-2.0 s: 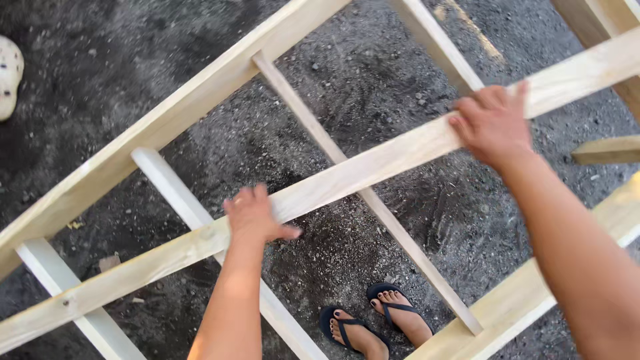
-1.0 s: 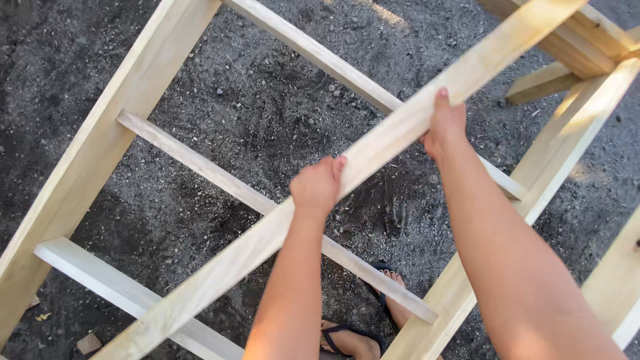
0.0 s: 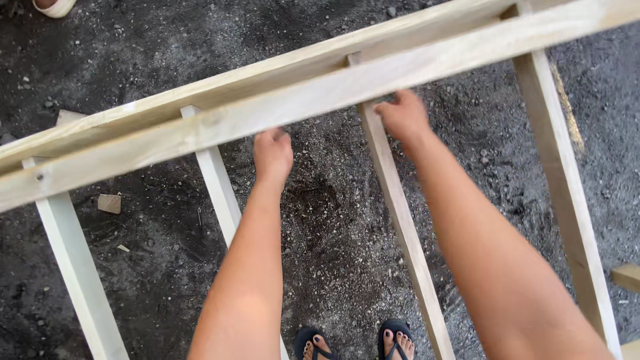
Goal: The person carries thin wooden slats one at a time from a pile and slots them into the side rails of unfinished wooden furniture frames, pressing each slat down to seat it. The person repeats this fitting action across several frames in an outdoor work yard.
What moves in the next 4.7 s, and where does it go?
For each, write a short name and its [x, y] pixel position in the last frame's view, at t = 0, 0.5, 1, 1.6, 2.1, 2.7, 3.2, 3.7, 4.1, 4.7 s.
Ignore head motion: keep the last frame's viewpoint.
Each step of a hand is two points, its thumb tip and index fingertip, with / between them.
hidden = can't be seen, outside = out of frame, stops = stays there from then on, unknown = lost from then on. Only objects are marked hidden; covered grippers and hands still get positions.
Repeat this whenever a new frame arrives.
pale wooden slat with a dark knot: [250, 116] [218, 109] [170, 107] stops
left hand: [289, 128]/[285, 127] [242, 133]/[209, 125] [244, 154]/[207, 130] [125, 305]/[36, 311] outside outside outside outside outside outside
right hand: [371, 102]/[380, 96] [274, 116]/[280, 101] [264, 147]/[289, 101] [146, 289]/[76, 256] outside outside outside outside outside outside

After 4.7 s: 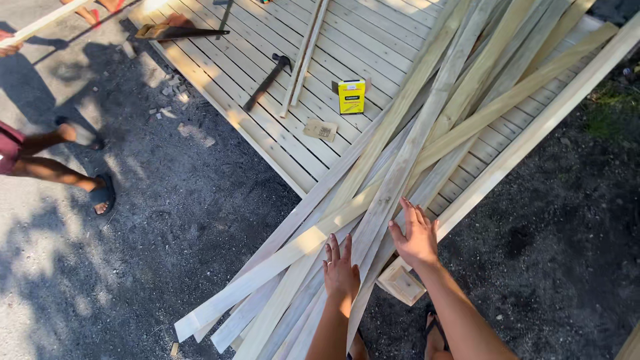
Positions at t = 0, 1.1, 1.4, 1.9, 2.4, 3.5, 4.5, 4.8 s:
long whitish wooden slat: [412, 145] [412, 145] [358, 262] [356, 341] outside outside outside outside
left hand: [353, 270]/[347, 235] outside outside outside outside outside outside outside
right hand: [391, 226]/[403, 201] [345, 334]/[340, 308] outside outside outside outside outside outside

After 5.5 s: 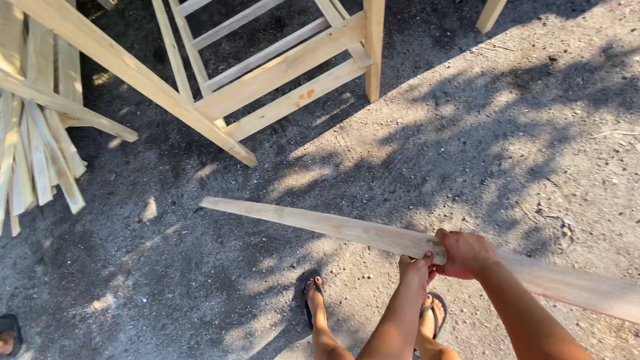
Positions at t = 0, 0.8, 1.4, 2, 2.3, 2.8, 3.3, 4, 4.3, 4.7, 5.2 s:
long whitish wooden slat: [445, 251] [570, 247] [577, 251] [500, 224] [428, 192] [355, 125] [359, 136] [352, 128] [335, 88] [321, 68] [319, 64]
left hand: [434, 248]/[427, 246] [536, 230]/[534, 230] [489, 212]/[481, 212] [460, 198]/[456, 195] [409, 178]/[408, 171] [376, 164]/[378, 167] [348, 120]/[351, 125] [366, 177]/[368, 176] [358, 145]/[359, 147] [344, 127]/[349, 134] [332, 106]/[336, 114]
right hand: [435, 273]/[445, 246] [522, 252]/[532, 222] [545, 259]/[551, 226] [493, 242]/[507, 216] [426, 214]/[441, 195] [341, 128]/[361, 108] [381, 171]/[383, 175] [369, 164]/[375, 177] [354, 123]/[360, 129] [343, 111]/[342, 110] [346, 118]/[346, 118]

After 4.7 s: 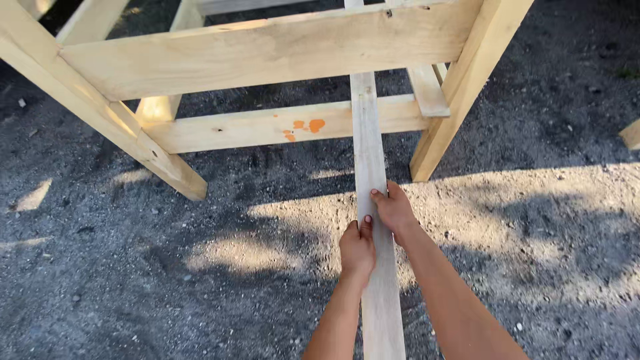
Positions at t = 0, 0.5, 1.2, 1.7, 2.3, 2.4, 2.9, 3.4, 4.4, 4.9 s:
long whitish wooden slat: [365, 105] [364, 95] [370, 79] [371, 68] [367, 21] [365, 15] outside outside outside outside
left hand: [366, 219]/[370, 234] [360, 174]/[361, 188] [367, 218]/[369, 228] [372, 160]/[377, 169] [364, 198]/[364, 207] [366, 198]/[367, 206] [371, 147]/[369, 159] [359, 158]/[352, 151] [378, 127]/[365, 121] [375, 122]/[363, 114]
right hand: [374, 191]/[374, 188] [376, 205]/[375, 203] [379, 176]/[382, 185] [384, 207]/[388, 194] [376, 173]/[381, 162] [382, 178]/[387, 166] [391, 195]/[382, 200] [379, 165]/[372, 169] [394, 130]/[402, 131] [393, 126]/[398, 111]

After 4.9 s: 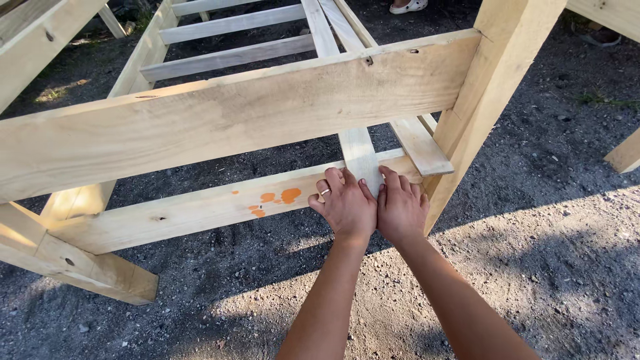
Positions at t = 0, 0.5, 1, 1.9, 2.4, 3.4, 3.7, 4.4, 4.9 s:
long whitish wooden slat: [319, 25] [316, 28] [325, 27] [330, 28] [320, 19] [338, 45] [335, 44] [331, 38] [383, 139]
left hand: [361, 184]/[345, 175] [363, 189]/[346, 164] [379, 188]/[363, 164] [377, 186]/[363, 161] [367, 155]/[354, 136] [370, 154]/[359, 143] [379, 157]/[364, 145] [396, 174]/[363, 148] [362, 187]/[347, 149]
right hand: [382, 186]/[384, 167] [381, 185]/[382, 168] [401, 188]/[400, 171] [392, 194]/[387, 175] [389, 157]/[387, 155] [383, 186]/[391, 174] [394, 194]/[429, 165] [392, 211]/[410, 173] [361, 197]/[365, 163]

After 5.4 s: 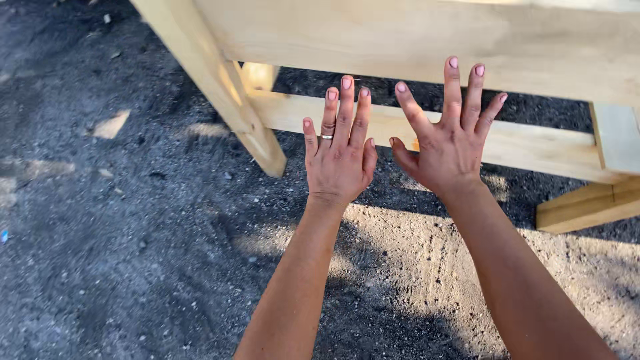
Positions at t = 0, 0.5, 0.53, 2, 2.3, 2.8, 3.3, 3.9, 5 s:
left hand: [366, 140]/[362, 93] outside unknown
right hand: [392, 139]/[398, 86] outside outside unknown

